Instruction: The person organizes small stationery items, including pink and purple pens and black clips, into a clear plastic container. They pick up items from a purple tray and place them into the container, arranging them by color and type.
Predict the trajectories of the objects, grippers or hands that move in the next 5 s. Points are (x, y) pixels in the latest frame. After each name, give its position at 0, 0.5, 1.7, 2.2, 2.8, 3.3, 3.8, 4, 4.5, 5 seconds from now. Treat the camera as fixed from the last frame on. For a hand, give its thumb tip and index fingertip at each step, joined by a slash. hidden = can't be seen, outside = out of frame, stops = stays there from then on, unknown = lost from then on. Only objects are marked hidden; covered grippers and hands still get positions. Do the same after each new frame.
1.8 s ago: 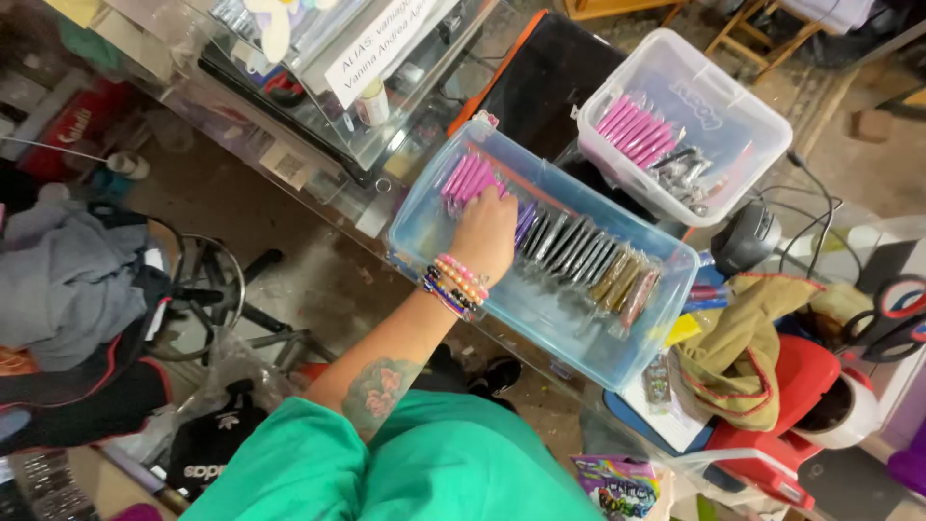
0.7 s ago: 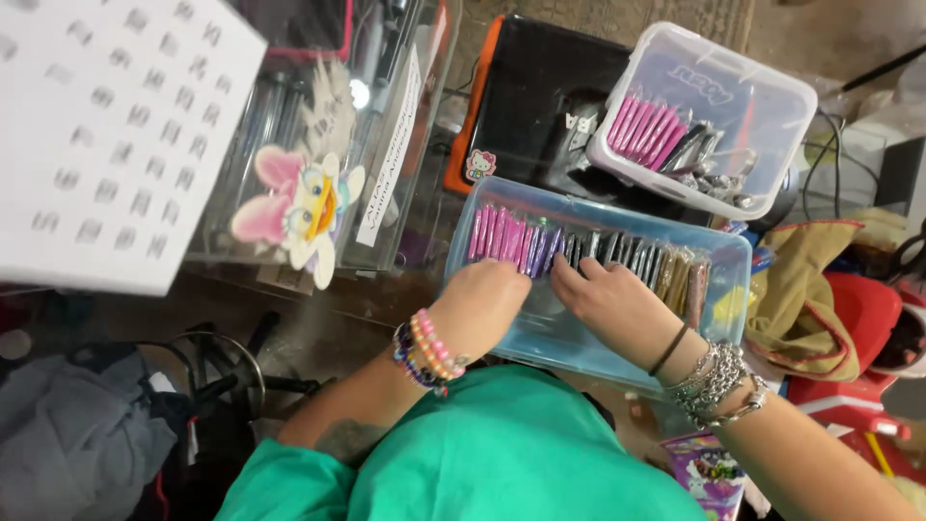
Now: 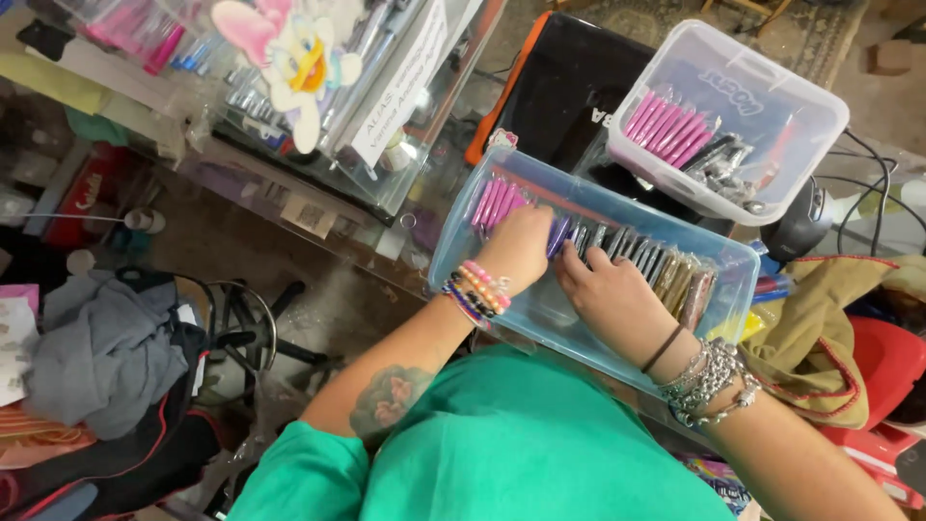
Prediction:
left hand: (536, 240)/(543, 234) (551, 271)/(559, 243) (577, 293)/(567, 269) (588, 308)/(568, 295) (527, 227)/(523, 228) (509, 249)/(526, 218) (532, 242)/(528, 240) (540, 241)/(530, 243) (542, 258)/(538, 253) (528, 280)/(525, 284)
right hand: (582, 291)/(564, 267) (629, 320)/(636, 269) (755, 352)/(721, 322) (532, 239)/(534, 248) (537, 230)/(544, 244) (535, 226)/(546, 232) (542, 262)/(543, 224) (535, 270)/(542, 229) (560, 311)/(544, 240) (572, 301)/(536, 239)

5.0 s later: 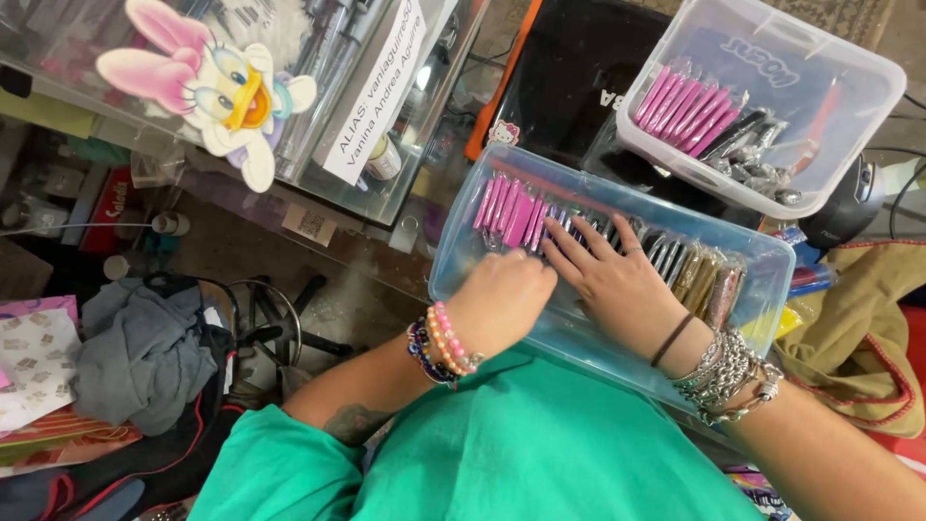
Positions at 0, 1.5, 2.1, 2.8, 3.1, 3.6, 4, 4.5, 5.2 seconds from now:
large bunch of pink packets: (696, 116) (689, 141) (733, 103) (545, 239) (533, 210) (539, 227) (525, 221) (521, 213) (507, 213)
left hand: (540, 286)/(538, 289) (468, 287)/(476, 277) (507, 256)/(513, 250) (505, 237)/(505, 238) (505, 254)/(516, 199) (532, 254)/(540, 206) (530, 289)/(525, 292) (558, 298)/(544, 248) (565, 296)/(545, 234)
right hand: (590, 304)/(547, 242) (716, 169)/(672, 129) (737, 131)/(719, 84) (554, 266)/(531, 250) (538, 236)/(530, 237) (539, 241)/(542, 239) (537, 231)/(539, 234) (550, 217)/(530, 218) (532, 202)/(513, 198)

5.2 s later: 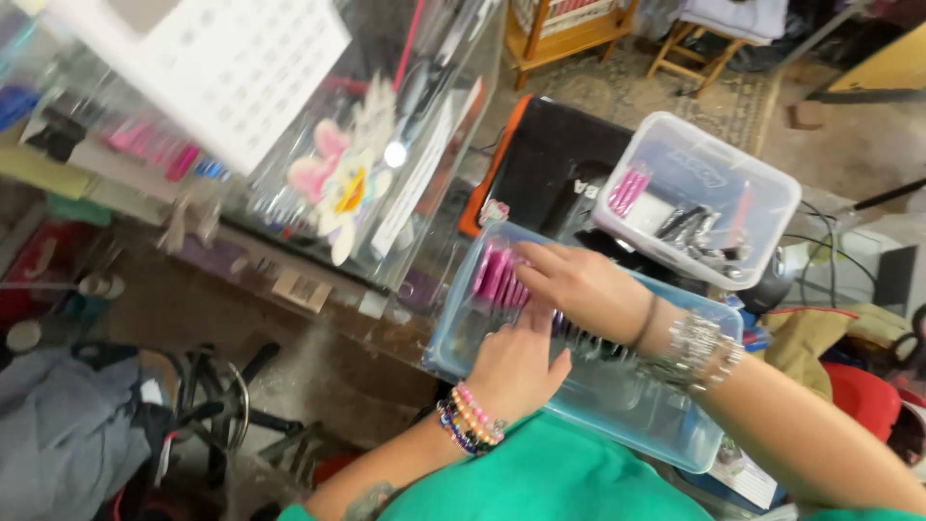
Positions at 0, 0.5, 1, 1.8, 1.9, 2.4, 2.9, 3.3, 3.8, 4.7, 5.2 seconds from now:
small bunch of pink packets: (627, 191) (620, 201) (674, 179) (518, 268) (519, 280) (527, 286) (515, 262) (530, 273) hidden hidden hidden
small clear plastic tub: (697, 200) (697, 200) (697, 200) (697, 200) (697, 200) (697, 200) (697, 200) (697, 200) (697, 200) (697, 200) (687, 219)
left hand: (565, 358)/(542, 301) (570, 346)/(546, 304) (504, 294)/(512, 286) (498, 284)/(507, 273) (504, 294)/(510, 272) (506, 284)/(502, 255) (525, 302)/(524, 270) (531, 291)/(539, 289) (522, 307)/(539, 289) (534, 301)/(541, 293) (530, 307)/(529, 311)
right hand: (541, 274)/(524, 270) (659, 197)/(614, 195) (677, 182)/(681, 174) (524, 296)/(522, 293) (536, 298)/(522, 290) (557, 308)/(552, 309) (533, 284)/(530, 284) (547, 310)/(548, 304) (675, 226)/(671, 217) (627, 262)/(614, 252) (637, 255)/(634, 247)

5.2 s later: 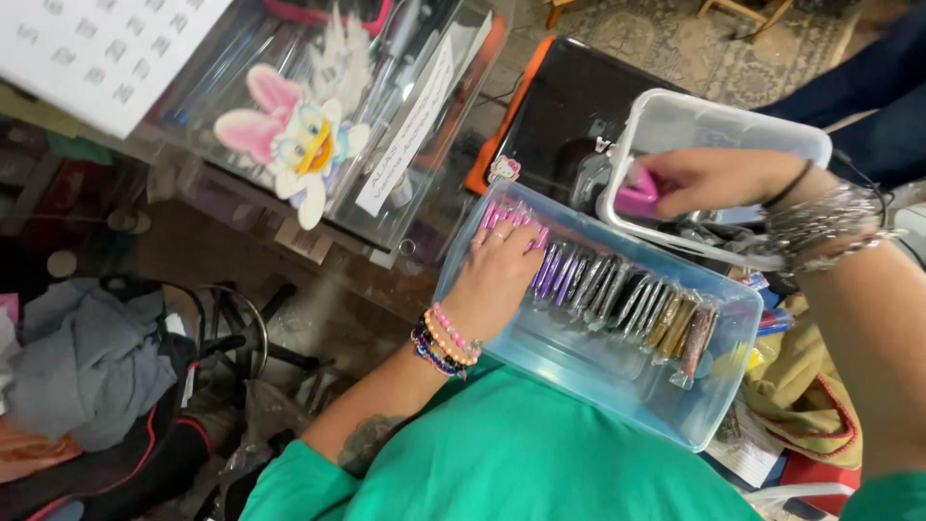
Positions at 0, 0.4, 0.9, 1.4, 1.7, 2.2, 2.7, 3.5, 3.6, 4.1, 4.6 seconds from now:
pink packet: (637, 195) (701, 162) (513, 259) (517, 254) (506, 255) (521, 260) (530, 249) (539, 250) (542, 244) (542, 232) hidden
left hand: (530, 265)/(529, 269) (556, 317)/(545, 283) (561, 320)/(541, 284) (571, 303)/(563, 271) (566, 310)/(556, 288) (566, 319)/(557, 276) (572, 314)/(563, 265) (521, 287)/(536, 238) (514, 285)/(538, 226) (522, 292)/(551, 245) (535, 279)/(539, 257)
right hand: (652, 216)/(651, 207) (706, 183)/(698, 152) (519, 248)/(528, 246) (535, 233)/(545, 242) (506, 232)/(502, 236) (530, 232)/(533, 235) (558, 229)/(556, 245) (562, 258)/(559, 267) (541, 262)/(543, 267) (543, 249)/(557, 245) (532, 279)/(546, 241)

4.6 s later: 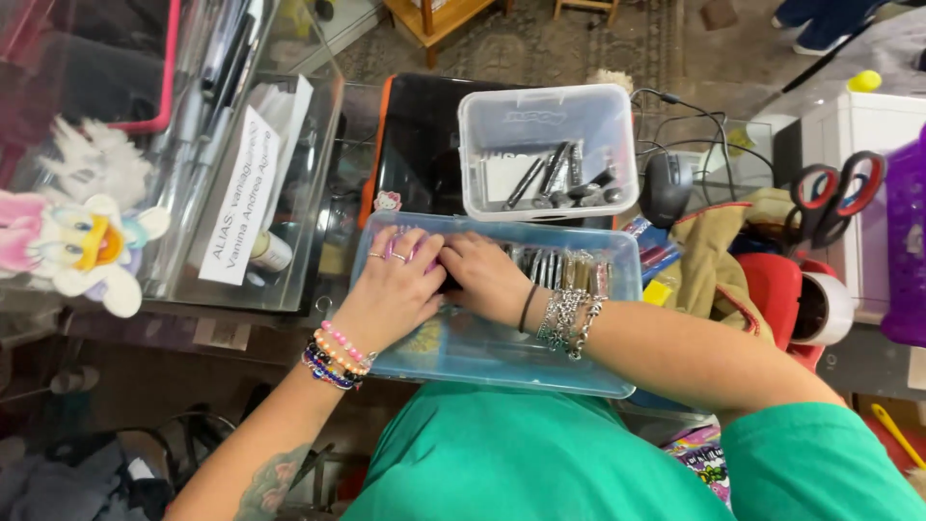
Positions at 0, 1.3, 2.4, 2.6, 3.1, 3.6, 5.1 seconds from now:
left hand: (441, 296)/(435, 275) (444, 288)/(438, 285) (447, 309)/(431, 271) (441, 311)/(426, 270) (442, 316)/(426, 278) (446, 314)/(432, 281) (467, 314)/(454, 277)
right hand: (446, 296)/(444, 258) (462, 276)/(446, 274) outside outside outside outside outside

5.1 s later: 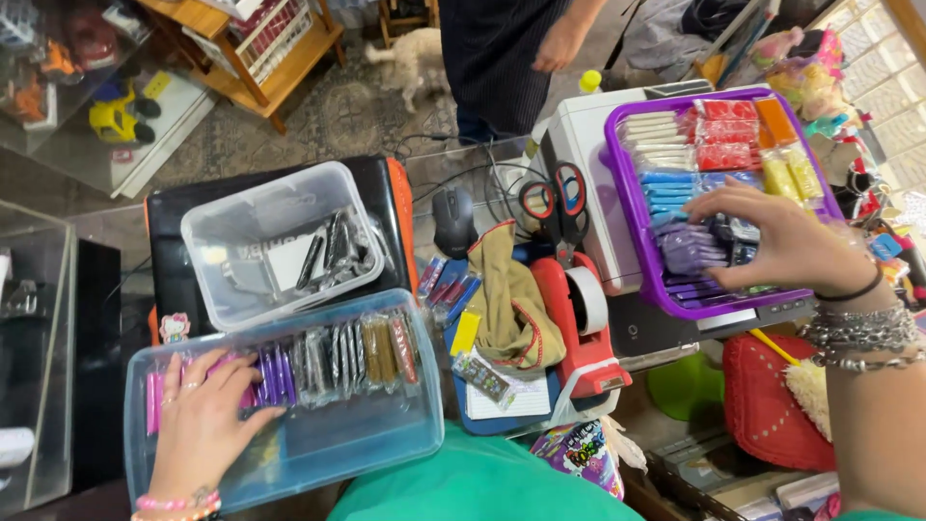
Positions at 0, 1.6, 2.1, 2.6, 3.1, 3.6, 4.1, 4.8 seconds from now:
bunch of purple packets: (694, 247) hidden (242, 395) (288, 391) (282, 385) (297, 415) (309, 434) (317, 438)
left hand: (281, 413)/(258, 380) (276, 387)/(261, 375) (252, 396)/(226, 348) (266, 381)/(265, 393) (267, 384)/(268, 394) (266, 381)/(265, 388) (273, 379)/(271, 385) (265, 394)/(266, 405)
right hand: (707, 273)/(690, 225) (303, 436)/(319, 387) (221, 401)/(256, 393) (256, 401)/(302, 357) (254, 397)/(279, 351) (290, 442)/(279, 394) (305, 440)/(288, 414) (275, 381)/(271, 357)

